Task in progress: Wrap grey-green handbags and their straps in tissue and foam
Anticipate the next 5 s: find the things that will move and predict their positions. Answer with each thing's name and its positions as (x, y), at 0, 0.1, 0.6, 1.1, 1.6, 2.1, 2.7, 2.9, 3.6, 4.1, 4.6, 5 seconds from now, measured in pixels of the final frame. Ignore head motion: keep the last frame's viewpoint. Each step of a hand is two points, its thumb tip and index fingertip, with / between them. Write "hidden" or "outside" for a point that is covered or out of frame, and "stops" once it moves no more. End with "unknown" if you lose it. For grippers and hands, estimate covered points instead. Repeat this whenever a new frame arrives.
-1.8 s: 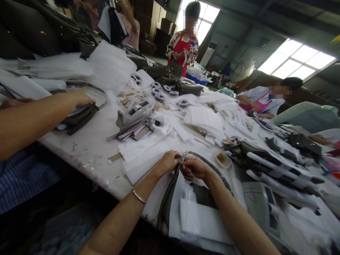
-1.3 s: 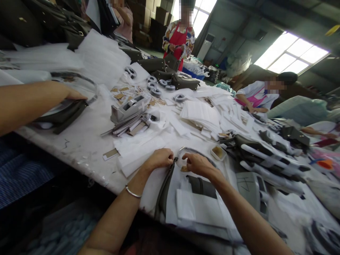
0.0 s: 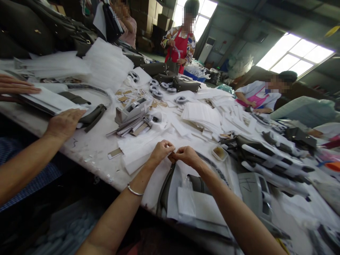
coiled tissue-wrapped strap: (156, 118) (156, 118) (156, 118) (156, 118) (156, 118) (157, 118) (179, 125) (188, 128) (203, 162) (197, 165) (190, 159) (190, 160)
small brown hang tag: (172, 156) (173, 156) (172, 147) (170, 165) (169, 162) (169, 162) (169, 162) (169, 162) hidden hidden hidden hidden
left hand: (175, 148)/(173, 150) (176, 150)/(174, 151) (171, 146)/(169, 147) (175, 160)/(173, 158) (172, 144)/(169, 148) (157, 124)/(159, 126) unknown
right hand: (174, 156)/(177, 158) (174, 154)/(176, 158) (177, 148)/(176, 148) (177, 156)/(176, 157) (191, 161)/(188, 162) (192, 161)/(188, 161) (192, 161)/(188, 161) (193, 161)/(189, 161) (209, 155)/(207, 151) (198, 160)/(194, 156) (192, 153)/(189, 149) (192, 153)/(189, 151)

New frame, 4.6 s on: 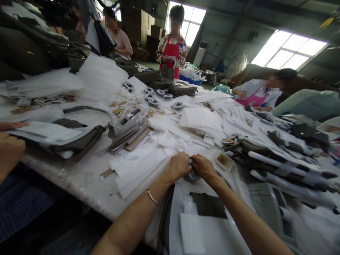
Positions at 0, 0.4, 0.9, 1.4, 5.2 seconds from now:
right hand: (194, 164)/(190, 160) (193, 164)/(191, 161) (193, 165)/(192, 162) (193, 165)/(192, 162) (165, 135)/(166, 136)

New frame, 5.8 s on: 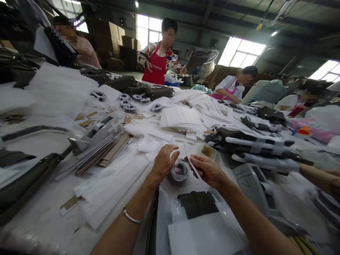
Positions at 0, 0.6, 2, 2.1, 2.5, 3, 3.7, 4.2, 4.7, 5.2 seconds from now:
narrow cardboard strip: (194, 169) (175, 162) (173, 165) (166, 169) (157, 176) (156, 176) (185, 150) (194, 175) (190, 173) (183, 168)
narrow cardboard strip: hidden hidden hidden (179, 150) (157, 127) (128, 144) stops
left hand: (179, 154)/(180, 150) (180, 151)/(180, 151) (177, 154)/(176, 155) (172, 149)/(171, 152) (164, 145)/(163, 149) (165, 147)/(164, 150) (176, 155)/(177, 156) (173, 164)/(174, 159) (174, 162)/(177, 157) (173, 156)/(173, 158)
right hand: (190, 157)/(188, 162) (176, 172)/(175, 165) (179, 154)/(181, 150) (185, 145)/(188, 143) (167, 129)/(171, 128) (164, 149)/(163, 147) (183, 150)/(185, 149) (188, 173)/(188, 174) (188, 170)/(184, 172) (181, 165)/(178, 163)

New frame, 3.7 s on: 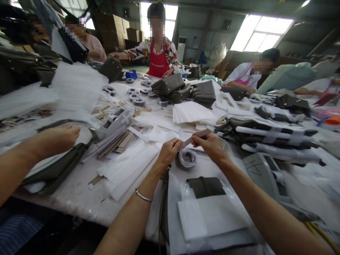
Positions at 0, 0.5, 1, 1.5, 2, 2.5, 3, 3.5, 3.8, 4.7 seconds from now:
foam-wrapped grey-green handbag: (207, 202) (207, 202) (207, 202) (207, 202) (207, 202) (212, 209) (211, 209) (211, 212) (211, 211) (215, 214)
coiled tissue-wrapped strap: (186, 158) (185, 157) (187, 155) (185, 160) (182, 160) (188, 161) (193, 171) (191, 172) (190, 168) (190, 179)
narrow cardboard strip: (192, 139) (201, 161) (197, 160) (190, 155) (190, 161) (187, 151) (192, 167) (190, 169) (188, 165) (195, 171)
left hand: (184, 143)/(184, 145) (181, 153)/(182, 149) (181, 150)/(184, 146) (181, 145)/(181, 147) (187, 145)/(183, 152) (186, 152)/(186, 155) (197, 175)/(192, 164) (193, 176)/(194, 167) (192, 172)/(192, 168) (195, 172)/(193, 166)
right hand: (190, 138)/(192, 138) (195, 160)/(195, 161) (195, 158)/(192, 159) (188, 153)/(185, 151) (190, 154)/(181, 151) (193, 162)/(188, 167) (193, 172)/(195, 167) (194, 170)/(192, 172) (195, 166)/(192, 168) (204, 183)/(196, 175)

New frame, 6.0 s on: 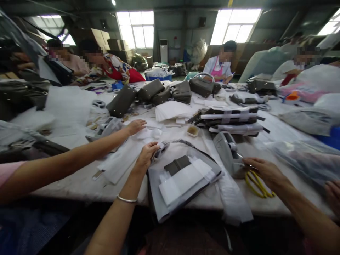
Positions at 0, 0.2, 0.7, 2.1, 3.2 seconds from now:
foam-wrapped grey-green handbag: (182, 176) (182, 176) (177, 176) (175, 178) (173, 170)
piece of clear tape: (242, 160) (249, 166) (201, 165) hidden hidden
left hand: (160, 147)/(158, 144) (159, 147)/(158, 145) (161, 149)/(158, 145) (149, 145)/(149, 143) (150, 143)/(151, 140)
right hand: (243, 159)/(242, 161) (251, 165)/(251, 165) (207, 163)/(208, 165) (161, 143)/(157, 138) (196, 167)/(195, 167)

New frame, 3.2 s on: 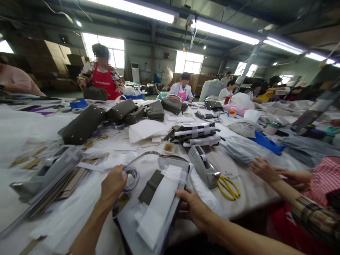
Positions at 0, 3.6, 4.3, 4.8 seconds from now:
foam-wrapped grey-green handbag: (155, 200) hidden hidden (203, 122)
grey-green handbag with gold clasp: (122, 110) (123, 111) (142, 82) (170, 108)
right hand: (178, 190)/(177, 189) (117, 119)/(116, 115) (149, 74)/(151, 75) (171, 91)/(176, 91)

